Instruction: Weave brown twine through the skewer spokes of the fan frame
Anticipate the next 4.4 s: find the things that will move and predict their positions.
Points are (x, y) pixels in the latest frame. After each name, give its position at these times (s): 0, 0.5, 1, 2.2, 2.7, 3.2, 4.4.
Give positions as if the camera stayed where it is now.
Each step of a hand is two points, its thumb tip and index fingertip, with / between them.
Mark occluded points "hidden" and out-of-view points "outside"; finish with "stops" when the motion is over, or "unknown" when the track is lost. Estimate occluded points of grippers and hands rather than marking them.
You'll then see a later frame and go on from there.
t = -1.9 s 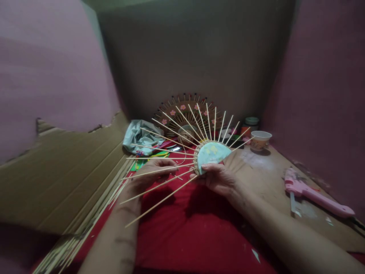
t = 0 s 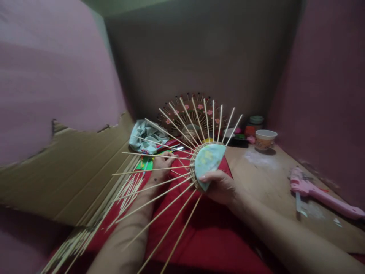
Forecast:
fan frame with skewer spokes and pale blue base: (206, 161) (207, 161) (212, 158) (211, 159) (201, 169) (206, 162) (217, 166)
brown twine strand: (180, 174) (179, 161) (177, 159) (175, 150) (181, 156) (186, 159) (198, 166)
left hand: (178, 155)/(175, 159) (174, 153)/(171, 157) (165, 150)/(162, 154) (158, 153)/(155, 149) (181, 155)/(178, 154) (188, 163)/(189, 155) (199, 164)/(199, 165)
right hand: (202, 180)/(198, 167) (202, 179)/(197, 170) (204, 173)/(204, 166) (206, 171)/(205, 163) (201, 190)/(189, 177) (204, 180)/(192, 168) (215, 175)/(208, 165)

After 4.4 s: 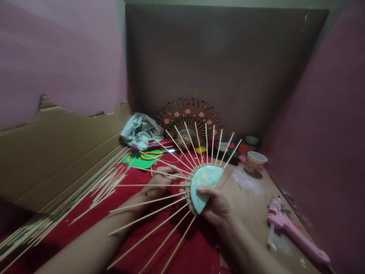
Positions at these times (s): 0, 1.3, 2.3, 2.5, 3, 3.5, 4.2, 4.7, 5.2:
fan frame with skewer spokes and pale blue base: (202, 182) (207, 183) (207, 182) (208, 181) (206, 180) (209, 185) (223, 161) (196, 171) (185, 178)
brown twine strand: (184, 176) (169, 165) (189, 160) hidden hidden hidden hidden hidden (206, 160)
left hand: (185, 175)/(185, 176) (147, 149)/(146, 148) (188, 157)/(189, 151) (191, 165)/(194, 159) (197, 169)/(197, 170) (200, 170)/(199, 167) (212, 169)/(212, 158) (186, 155)/(187, 152) (174, 157)/(181, 149)
right hand: (198, 190)/(194, 178) (202, 191)/(196, 181) (204, 191)/(197, 178) (205, 189)/(198, 176) (215, 176)/(199, 174) (208, 179)/(208, 174) (222, 160)/(220, 155) unknown

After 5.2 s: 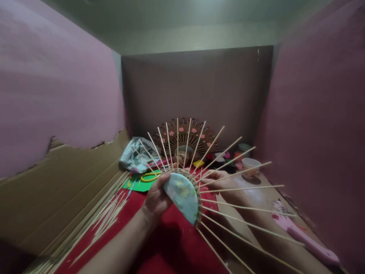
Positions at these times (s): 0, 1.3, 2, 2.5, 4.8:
fan frame with skewer spokes and pale blue base: (184, 194) (165, 196) (167, 198) (167, 197) (174, 199)
brown twine strand: (201, 174) (201, 168) (204, 168) (203, 166) hidden
left hand: (172, 176)/(177, 167) (159, 177)/(163, 170) (163, 178)/(167, 170) (162, 178)/(167, 166) (162, 178)/(167, 165)
right hand: (201, 181)/(203, 184) (226, 160)/(225, 155) (230, 157)/(230, 150) (230, 156)/(231, 149) unknown

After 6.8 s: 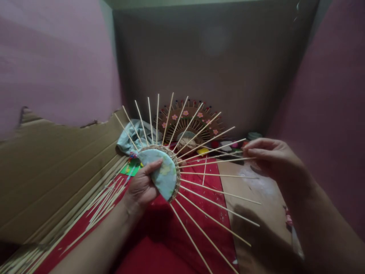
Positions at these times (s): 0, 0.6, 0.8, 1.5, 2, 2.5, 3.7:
fan frame with skewer spokes and pale blue base: (163, 169) (156, 166) (156, 166) (168, 174) (172, 177) (167, 172) (149, 159)
brown twine strand: (213, 151) (208, 146) (205, 151) (196, 166) (190, 166) (191, 176) (205, 150)
left hand: (163, 163)/(164, 157) (156, 158)/(158, 149) (155, 159)/(158, 152) (166, 165)/(169, 160) (168, 165)/(175, 163) (164, 160)/(168, 160) (148, 151)/(149, 144)
right hand: (246, 151)/(248, 149) (241, 152)/(241, 148) (228, 167)/(223, 165) (198, 171)/(201, 174) (193, 180)/(187, 174) (205, 179)/(199, 179) (229, 168)/(229, 168)

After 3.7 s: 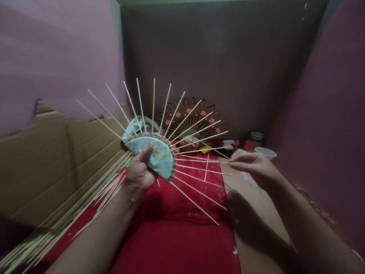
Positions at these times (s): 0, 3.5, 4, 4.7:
fan frame with skewer spokes and pale blue base: (154, 154) (170, 161) (168, 159) (151, 149)
brown twine strand: (208, 147) (203, 161) (217, 155) (205, 162)
left hand: (154, 145)/(155, 139) (175, 161)/(177, 157) (173, 159)/(172, 152) (161, 151)/(159, 143)
right hand: (231, 165)/(231, 165) (210, 183)/(211, 187) (242, 170)/(243, 172) (238, 167)/(238, 169)

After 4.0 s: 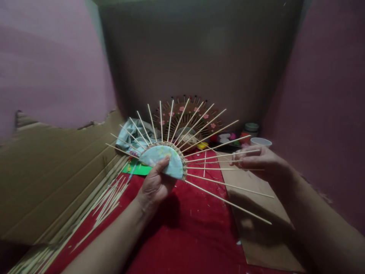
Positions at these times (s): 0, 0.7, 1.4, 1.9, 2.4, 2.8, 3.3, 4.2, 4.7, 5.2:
fan frame with skewer spokes and pale blue base: (164, 159) (145, 151) (164, 158) (163, 158) (162, 158) (165, 161) (165, 161) (171, 162) (168, 161) (167, 160)
brown twine strand: (212, 150) (202, 158) (211, 179) (211, 190) (211, 201) (207, 201) (210, 206) (206, 216) (206, 216) hidden
left hand: (170, 159)/(167, 152) (156, 153)/(152, 145) (168, 159)/(167, 153) (166, 158)/(166, 153) (169, 160)/(168, 155) (171, 162)/(170, 155) (172, 162)/(171, 156) (176, 161)/(180, 158) (173, 161)/(176, 157) (172, 159)/(176, 156)
right hand: (238, 162)/(240, 164) (235, 159)/(235, 162) (209, 179)/(196, 168) unknown

